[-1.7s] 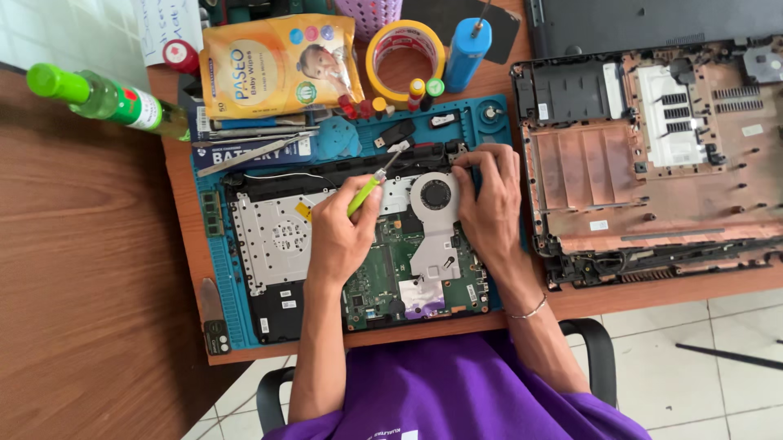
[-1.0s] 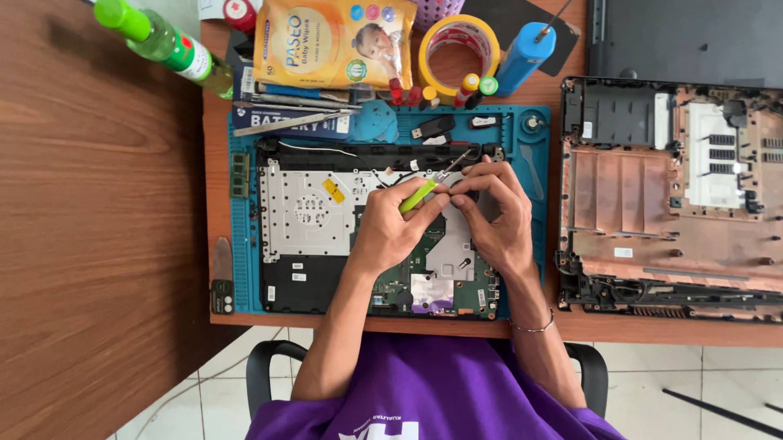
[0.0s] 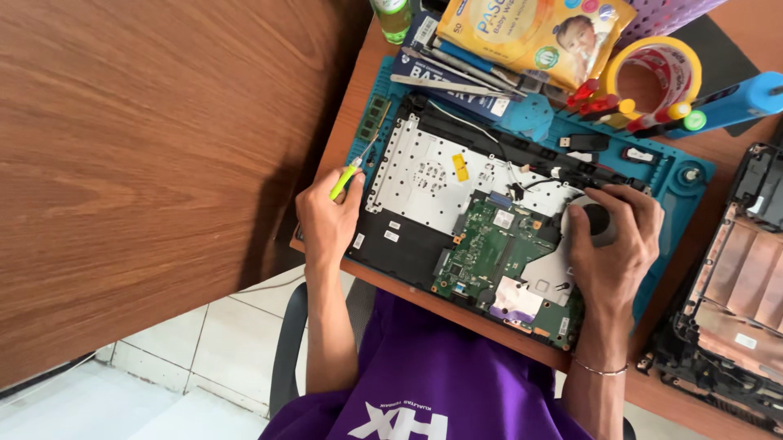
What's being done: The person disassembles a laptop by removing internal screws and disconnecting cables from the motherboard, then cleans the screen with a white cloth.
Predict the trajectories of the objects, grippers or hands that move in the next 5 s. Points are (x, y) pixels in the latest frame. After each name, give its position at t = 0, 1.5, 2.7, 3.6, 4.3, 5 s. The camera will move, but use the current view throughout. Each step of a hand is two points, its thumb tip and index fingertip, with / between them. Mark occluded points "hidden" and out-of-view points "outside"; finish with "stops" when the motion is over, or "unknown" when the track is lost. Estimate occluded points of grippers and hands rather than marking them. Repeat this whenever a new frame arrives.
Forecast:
lime green screwdriver: (351, 171) (448, 202) (553, 210) (560, 194) (565, 184) (570, 189)
left hand: (360, 174)/(353, 170) (448, 208)/(457, 196) (557, 217)/(565, 206) (553, 203)/(564, 185) (566, 198)/(559, 192) (569, 201)/(571, 190)
right hand: (574, 209)/(590, 197) (620, 238)/(645, 214) (600, 261)/(647, 237) (601, 267)/(653, 238) (596, 274)/(651, 237) (602, 273)/(657, 236)

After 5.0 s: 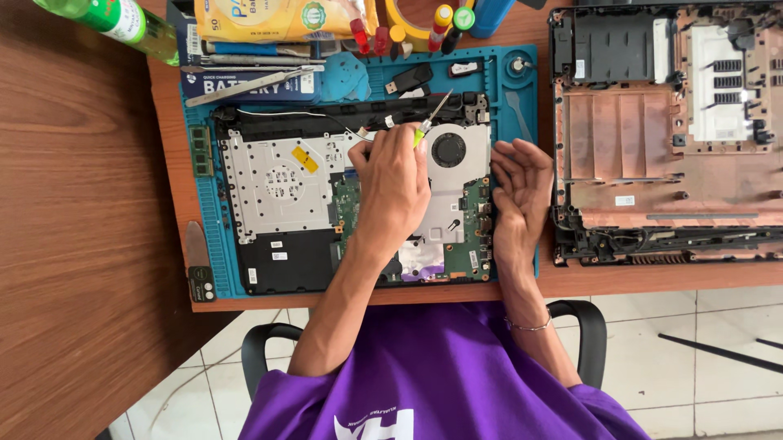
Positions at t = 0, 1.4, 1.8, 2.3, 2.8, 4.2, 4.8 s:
left hand: (423, 145)/(422, 133) (445, 217)/(451, 211) (490, 228)/(490, 220) (489, 233)/(488, 234) (489, 230)/(493, 224) (490, 234)/(487, 237) (508, 225)/(507, 222)
right hand: (493, 194)/(518, 137) (490, 207)/(497, 161) (478, 210)/(498, 165) (479, 217)/(506, 163) (477, 216)/(508, 162) (493, 207)/(517, 154) (494, 212)/(519, 155)

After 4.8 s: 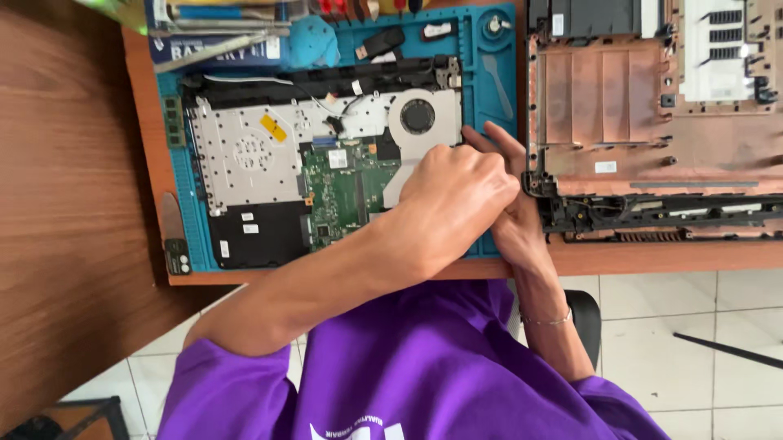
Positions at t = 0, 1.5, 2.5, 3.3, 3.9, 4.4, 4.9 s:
left hand: (479, 198)/(479, 195) (469, 212)/(471, 190) (463, 212)/(470, 209) (453, 211)/(451, 212) (481, 203)/(482, 207) (448, 190)/(456, 174) (362, 186)/(356, 180)
right hand: (465, 185)/(490, 126) (464, 186)/(484, 132) (458, 193)/(484, 132) (449, 208)/(486, 130) (452, 197)/(486, 130) (468, 208)/(488, 130) (463, 192)/(473, 145)

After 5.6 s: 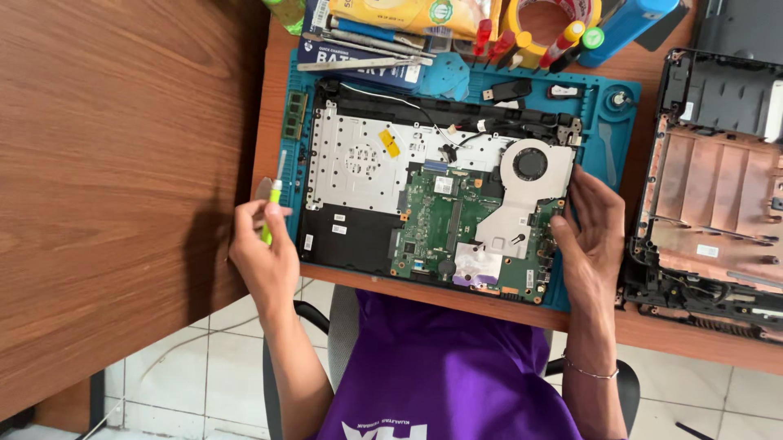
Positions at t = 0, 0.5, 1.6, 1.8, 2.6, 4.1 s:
lime green screwdriver: (274, 198) (273, 184) (470, 90) (472, 93) stops
left hand: (273, 205)/(273, 205) (276, 190)/(267, 190) (466, 93)/(463, 84) (470, 96)/(468, 87) (356, 154)/(348, 135) (408, 277)/(393, 223)
right hand: (552, 220)/(584, 177) (555, 214)/(586, 172) (561, 164)/(584, 129) (562, 159)/(583, 130) (553, 173)/(581, 139) (566, 241)/(583, 210)

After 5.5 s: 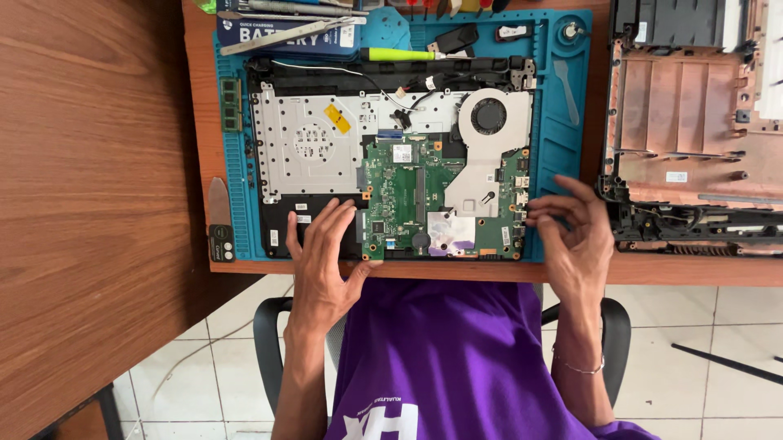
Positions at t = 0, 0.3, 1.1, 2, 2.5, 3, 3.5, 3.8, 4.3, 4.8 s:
left hand: (383, 260)/(350, 210) (383, 259)/(351, 209) (397, 263)/(382, 242) (394, 269)/(381, 256) (387, 273)/(374, 259) (379, 271)/(362, 254) (378, 265)/(357, 244) (385, 273)/(368, 258) (390, 262)/(376, 253) (383, 256)/(375, 248)
right hand: (548, 217)/(559, 179) (545, 227)/(561, 187) (551, 237)/(564, 195) (539, 213)/(553, 167) (554, 204)/(533, 165) (563, 196)/(529, 177) (564, 197)/(536, 183) (562, 193)/(532, 168) (519, 203)/(536, 169) (518, 183)/(540, 162)

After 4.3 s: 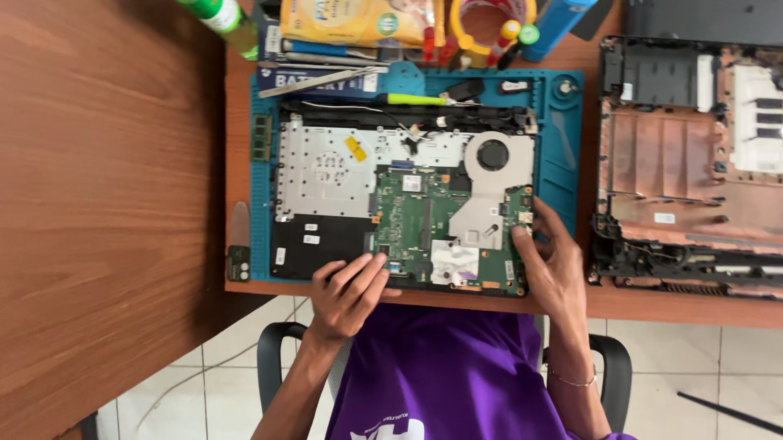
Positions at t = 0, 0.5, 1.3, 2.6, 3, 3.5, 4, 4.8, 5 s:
left hand: (397, 283)/(385, 273) (390, 277)/(384, 269) (410, 174)/(409, 135) (407, 169)/(402, 137) stops
right hand: (518, 230)/(533, 200) (516, 212)/(536, 194) (517, 124)/(520, 99) (516, 116)/(515, 97) (515, 109)/(513, 96) (516, 102)/(515, 101) (515, 99)/(510, 94) (517, 87)/(510, 103) (515, 86)/(517, 103)

